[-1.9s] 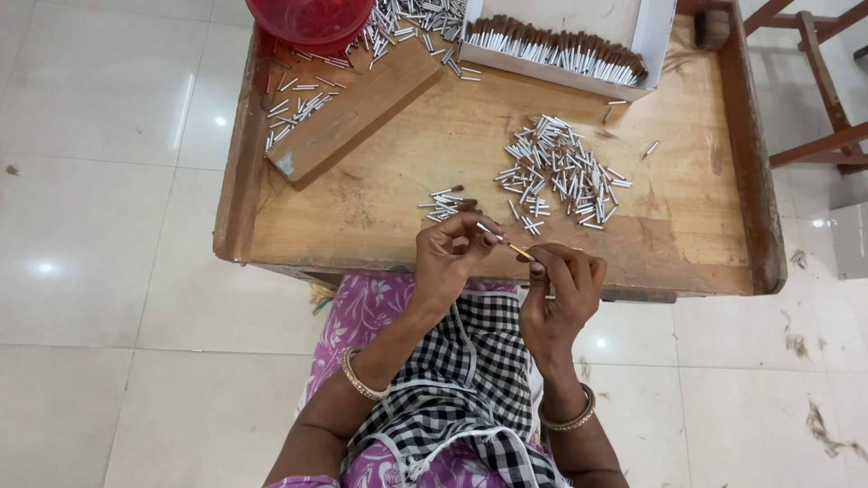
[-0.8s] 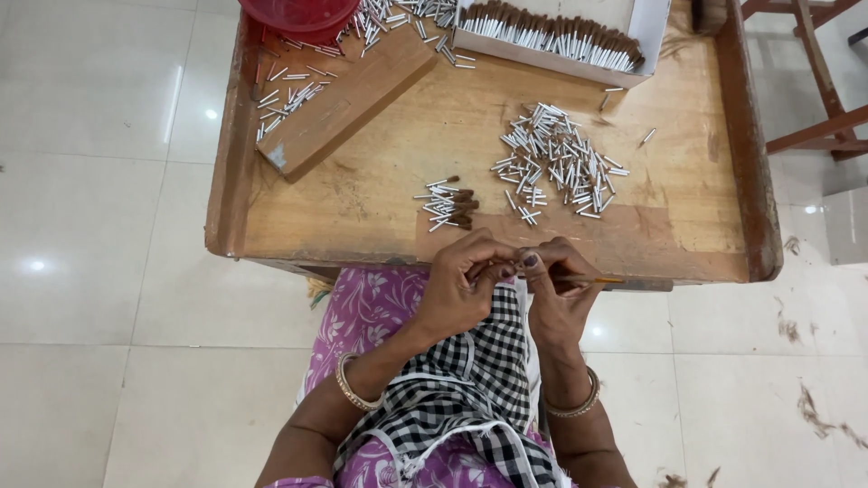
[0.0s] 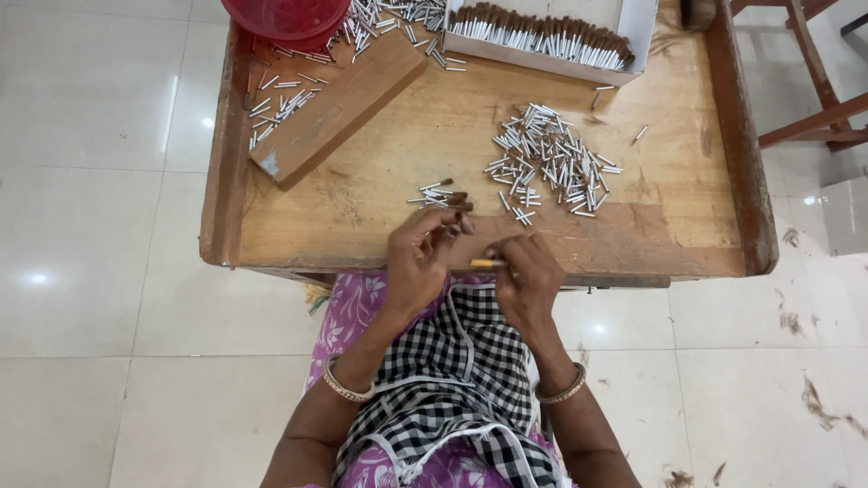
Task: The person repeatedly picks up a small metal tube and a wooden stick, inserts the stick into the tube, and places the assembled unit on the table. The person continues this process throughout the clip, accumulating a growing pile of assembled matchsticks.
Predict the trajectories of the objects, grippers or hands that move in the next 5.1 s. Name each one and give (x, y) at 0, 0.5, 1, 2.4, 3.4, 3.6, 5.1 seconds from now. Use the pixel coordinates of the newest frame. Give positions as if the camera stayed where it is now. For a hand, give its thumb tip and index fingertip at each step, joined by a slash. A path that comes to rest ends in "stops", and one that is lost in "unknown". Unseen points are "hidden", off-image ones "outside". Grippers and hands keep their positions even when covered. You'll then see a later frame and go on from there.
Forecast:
thin wooden stick: (488, 263) (559, 226) (532, 235) (538, 269) (515, 240) (510, 242) (538, 263)
small metal tube with bristles: hidden (525, 226) (497, 217) (501, 233) hidden hidden hidden
small metal tube with bristles: hidden hidden hidden hidden (482, 224) (484, 230) (499, 250)
left hand: (453, 232)/(466, 221) (504, 224)/(512, 221) (506, 225)/(508, 215) (505, 252)/(511, 247) (485, 226)/(484, 221) (493, 234)/(491, 230) (490, 255)/(497, 249)
right hand: (498, 258)/(490, 258) (530, 228)/(529, 216) (554, 245)/(543, 234) (514, 242)/(519, 244) (538, 247)/(526, 239) (533, 251)/(521, 242) (507, 252)/(506, 232)

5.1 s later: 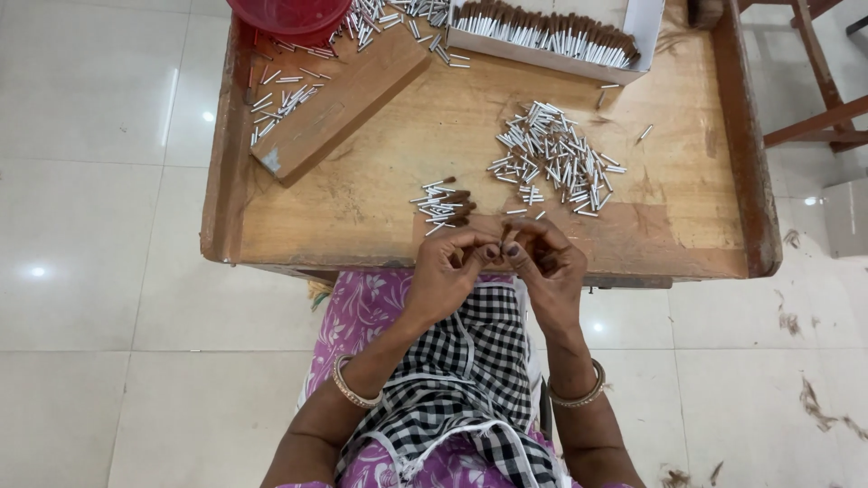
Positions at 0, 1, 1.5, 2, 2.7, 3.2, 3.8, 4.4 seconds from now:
thin wooden stick: (542, 258) (531, 212) (554, 235) (526, 230) (583, 240) (575, 239) (566, 237) (564, 239)
small metal tube with bristles: (503, 244) (455, 213) hidden hidden hidden hidden hidden hidden
small metal tube with bristles: hidden (519, 215) (525, 226) (494, 217) (518, 232) (505, 226) (505, 238) (499, 240)
left hand: (493, 249)/(501, 244) (435, 222)/(450, 201) (511, 216)/(518, 210) (508, 222)/(505, 214) (510, 238)/(521, 225) (503, 241)/(505, 229) (500, 255)/(501, 234) (498, 256)/(499, 239)
right hand: (511, 247)/(510, 226) (543, 222)/(542, 206) (541, 226)/(541, 207) (548, 236)/(538, 228) (526, 225)/(526, 222) (508, 241)/(513, 248) (518, 243)/(507, 220) (512, 237)/(505, 231)

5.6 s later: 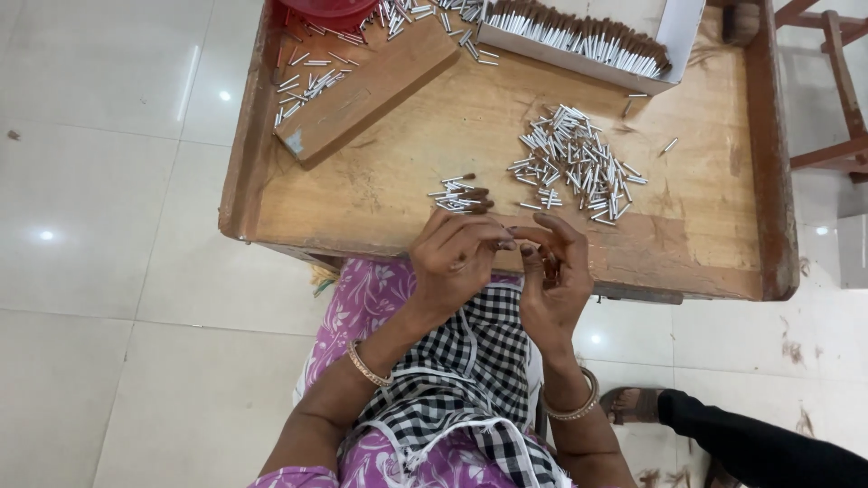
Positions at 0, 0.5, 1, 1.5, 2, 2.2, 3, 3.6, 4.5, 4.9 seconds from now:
thin wooden stick: (545, 262) (513, 247) (544, 256) (590, 267) (523, 300) (522, 231) (546, 224) (530, 237) (586, 257) (527, 237)
small metal tube with bristles: (511, 235) (480, 234) (506, 233) (524, 258) (506, 248) (457, 208) hidden hidden hidden hidden
small metal tube with bristles: hidden hidden hidden hidden hidden hidden (508, 202) (505, 219) (517, 252) (504, 233)
left hand: (495, 234)/(501, 229) (496, 237)/(491, 232) (501, 246)/(504, 234) (517, 272)/(527, 249) (504, 257)/(514, 258) (446, 219)/(455, 203) (513, 209)/(513, 207) (514, 224)/(511, 218) (503, 264)/(522, 246) (499, 249)/(503, 237)
right hand: (530, 245)/(541, 222) (535, 255)/(525, 248) (533, 246)/(526, 245) (541, 248)/(537, 251) (513, 258)/(521, 264) (531, 237)/(522, 231) (567, 232)/(560, 223) (547, 249)/(538, 236) (534, 241)/(531, 246) (511, 258)/(506, 245)

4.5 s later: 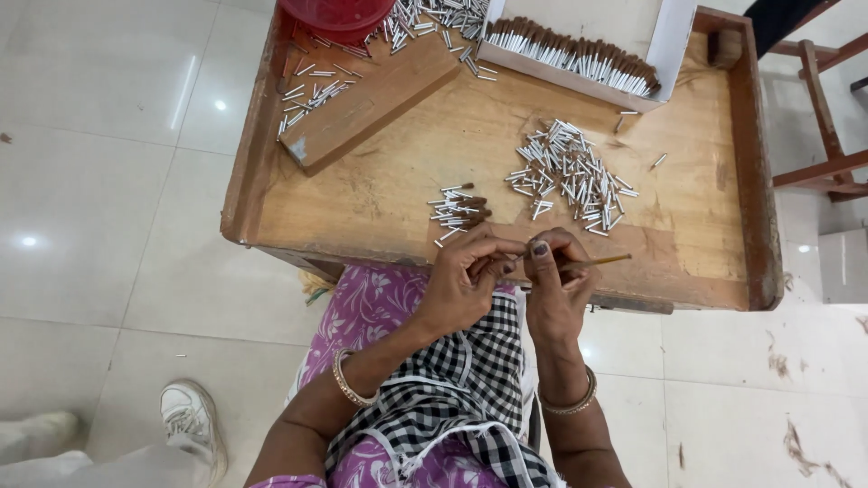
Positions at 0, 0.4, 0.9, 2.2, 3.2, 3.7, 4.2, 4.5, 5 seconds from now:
thin wooden stick: (586, 263) (529, 242) (586, 262) (519, 239) (516, 251) (550, 264) (579, 268) (535, 287) (546, 209)
small metal tube with bristles: (519, 256) (507, 238) (512, 242) (468, 219) hidden hidden hidden hidden hidden
small metal tube with bristles: hidden hidden hidden (494, 247) (483, 237) (512, 243) (510, 245) (505, 249) (470, 205)
left hand: (505, 267)/(524, 251) (502, 253)/(505, 241) (501, 256)/(511, 243) (463, 224)/(468, 212) (495, 241)/(496, 234) (503, 257)/(507, 245) (510, 262)/(516, 248) (507, 262)/(515, 258) (456, 218)/(468, 197)
right hand: (537, 246)/(533, 251) (513, 262)/(508, 250) (538, 247)/(531, 234) (512, 242)/(504, 225) (540, 261)/(528, 252) (528, 254)/(528, 238) (542, 254)/(529, 247) (511, 259)/(516, 265) (535, 217)/(554, 209)

